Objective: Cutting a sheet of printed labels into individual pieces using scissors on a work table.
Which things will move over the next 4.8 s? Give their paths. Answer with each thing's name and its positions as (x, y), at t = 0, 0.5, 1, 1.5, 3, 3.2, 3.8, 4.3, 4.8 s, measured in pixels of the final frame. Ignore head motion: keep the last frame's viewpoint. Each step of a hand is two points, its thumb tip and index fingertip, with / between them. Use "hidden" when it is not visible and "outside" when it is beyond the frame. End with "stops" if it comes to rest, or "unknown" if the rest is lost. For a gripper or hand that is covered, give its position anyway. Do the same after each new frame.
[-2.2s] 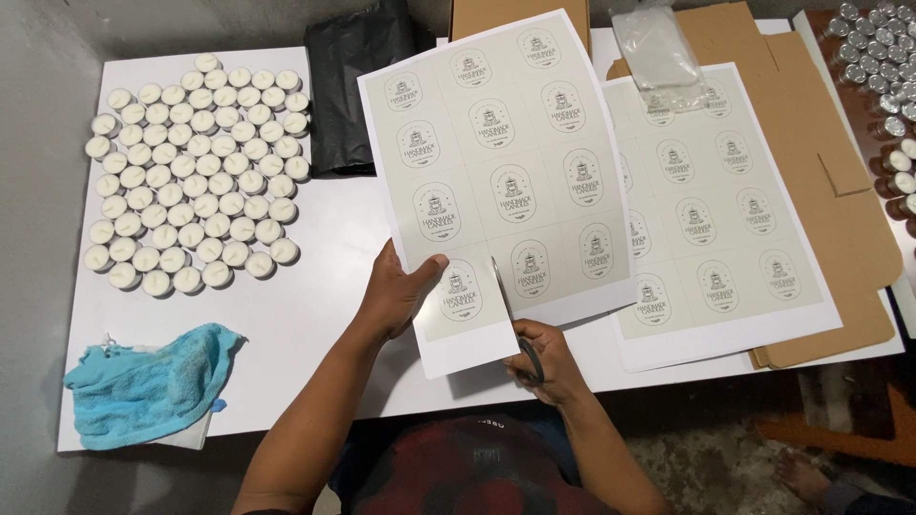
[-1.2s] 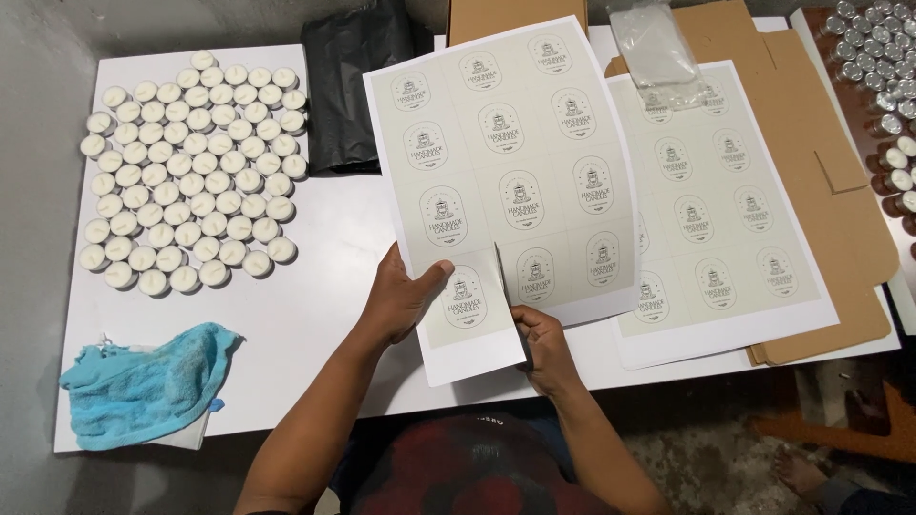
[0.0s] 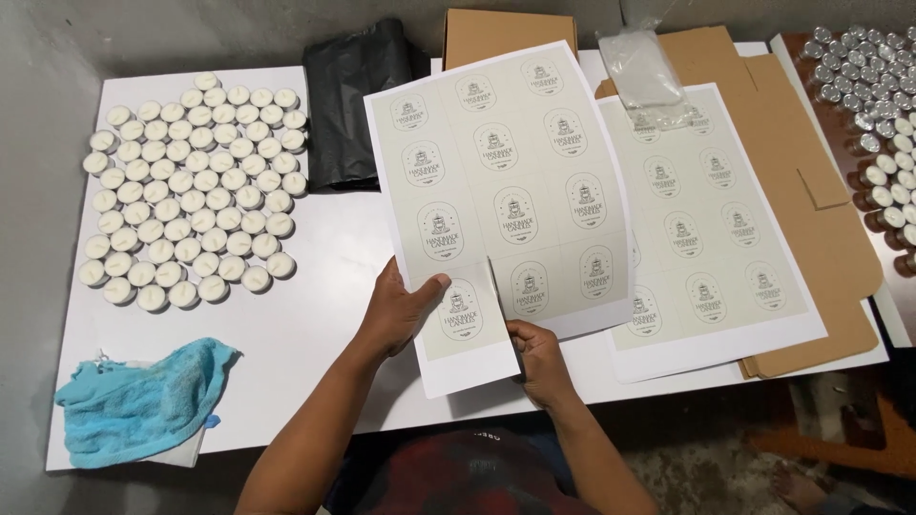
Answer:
printed label sheet: (504, 197) (503, 198) (503, 198) (502, 198) (507, 195) (506, 195) (510, 196) (500, 195) (446, 153)
black-handled scissors: (510, 332) (509, 330) (510, 330) (509, 331) (512, 337) (513, 337) (520, 344) (534, 357) (593, 374)
left hand: (452, 272)/(440, 255) (451, 271)/(439, 255) (452, 271)/(440, 254) (452, 272)/(438, 256) (442, 295)/(417, 254) (440, 294)/(423, 254) (433, 234)/(442, 227) (433, 267)/(436, 240) (420, 224)/(411, 214)
right hand: (485, 347)/(484, 328) (481, 346)/(481, 328) (480, 347)/(482, 328) (477, 346)/(479, 327) (496, 366)/(495, 354) (499, 368)/(498, 355) (503, 373)/(499, 361) (514, 397)/(511, 368) (593, 423)/(570, 383)

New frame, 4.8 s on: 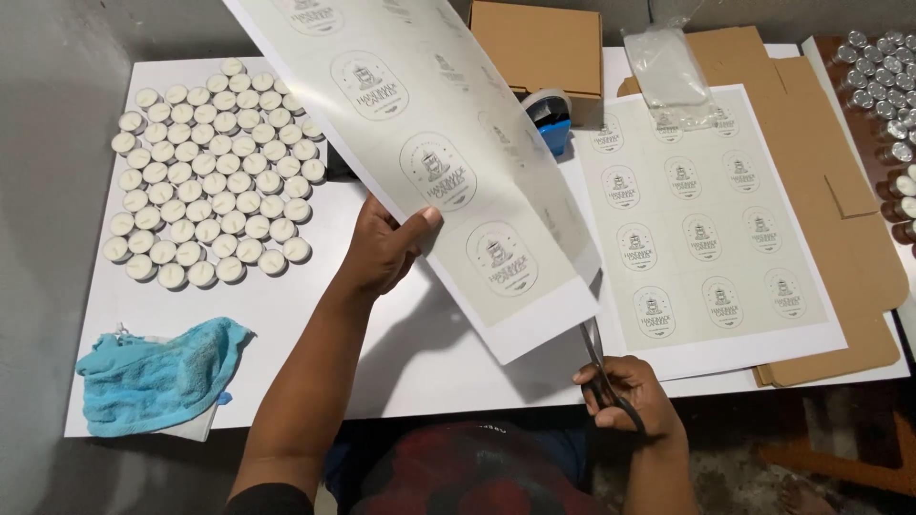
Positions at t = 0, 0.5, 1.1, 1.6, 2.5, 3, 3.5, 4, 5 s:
printed label sheet: (465, 143) (400, 79) (478, 175) (487, 179) stops
black-handled scissors: (603, 372) (605, 380) (546, 380) (549, 355) (549, 342) (546, 335) stops
left hand: (436, 212)/(428, 203) (446, 156)/(424, 114) (512, 267)/(510, 282) (528, 281)/(532, 294) (528, 286)/(533, 293) (525, 290)/(522, 291) (513, 287)/(509, 290) (515, 292)/(511, 301) (514, 295)/(512, 302)
right hand: (600, 421)/(579, 381) (600, 431)/(575, 389) (531, 412)/(527, 399) (526, 377)/(531, 364) (527, 365)/(531, 352) (524, 358)/(527, 346) stops

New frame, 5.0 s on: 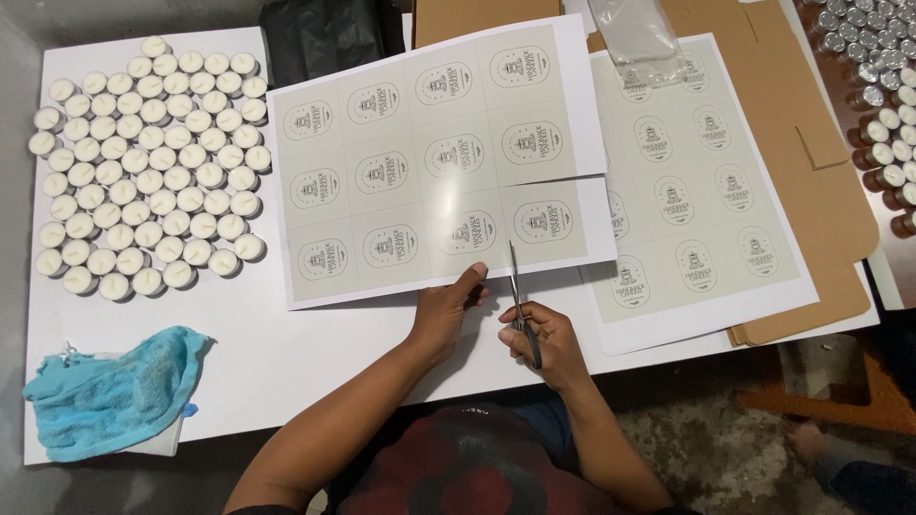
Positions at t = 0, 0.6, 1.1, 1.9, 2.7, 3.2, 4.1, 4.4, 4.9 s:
black-handled scissors: (520, 310) (519, 309) (520, 308) (521, 308) (522, 309) (520, 309) (519, 295) stops
right hand: (500, 333)/(502, 322) (499, 332)/(501, 322) (499, 332)/(502, 321) (499, 332)/(505, 323) (496, 330)/(503, 324) (494, 330)/(503, 324) (493, 318)/(501, 311) (494, 316)/(501, 311) (494, 310)/(501, 304)

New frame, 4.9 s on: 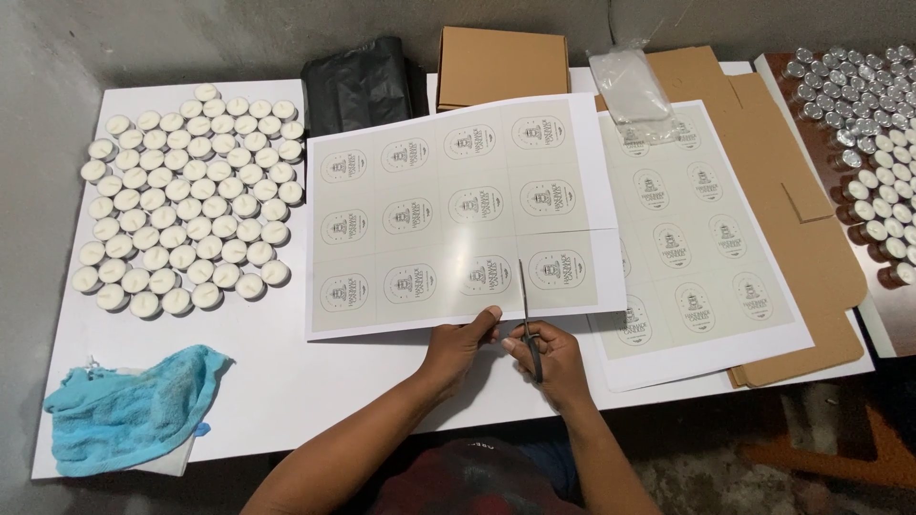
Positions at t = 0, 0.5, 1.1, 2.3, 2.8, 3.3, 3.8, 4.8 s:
left hand: (496, 319)/(493, 326) (495, 319)/(490, 326) (493, 318)/(487, 321) (495, 318)/(492, 330) (463, 296)/(465, 308) (462, 301)/(464, 311) (469, 287)/(469, 297) (473, 310)/(466, 305)
right hand: (504, 344)/(510, 338) (502, 344)/(509, 341) (500, 343)/(508, 338) (493, 334)/(502, 327) (499, 337)/(509, 329) (507, 340)/(509, 337) (517, 360)/(518, 353) (513, 342)/(516, 334)

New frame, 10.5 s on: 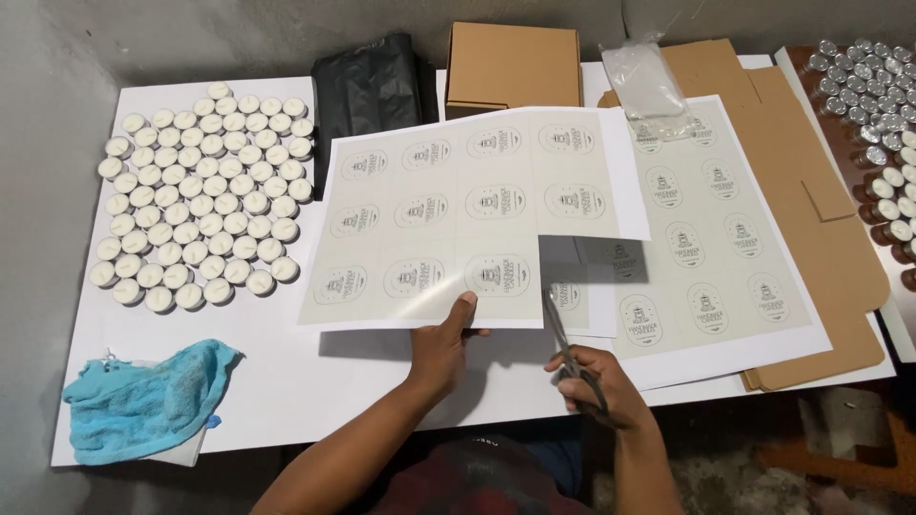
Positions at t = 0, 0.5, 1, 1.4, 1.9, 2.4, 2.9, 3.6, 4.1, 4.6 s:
printed label sheet: (469, 212) (515, 182) (511, 208) (483, 217) (556, 183) (628, 186) (685, 198) (689, 183) (697, 205) (684, 204)
black-handled scissors: (568, 355) (779, 303) (725, 277) (733, 276) (772, 317) (815, 347) (845, 361) (842, 342) (856, 350) (827, 313)
single printed label piece: (575, 300) (575, 300) (575, 300) (575, 300) (575, 300) (575, 300) (575, 300) (563, 299) (525, 313) (488, 315)
left hand: (475, 296)/(458, 342) (558, 246)/(556, 238) (489, 277)/(491, 239) (438, 300)/(440, 265) (490, 232)/(489, 226) (550, 201)/(552, 190) (587, 217)/(563, 187) (549, 319)/(528, 260) (513, 330)/(499, 269) (477, 333)/(465, 279)
right hand: (558, 385)/(548, 372) (813, 329)/(739, 286) (685, 262)/(684, 260) (656, 286)/(703, 275) (705, 300)/(756, 312) (760, 321)/(801, 341) (793, 335)/(838, 354) (797, 320)/(840, 339) (809, 326)/(855, 346) (778, 322)/(831, 324)

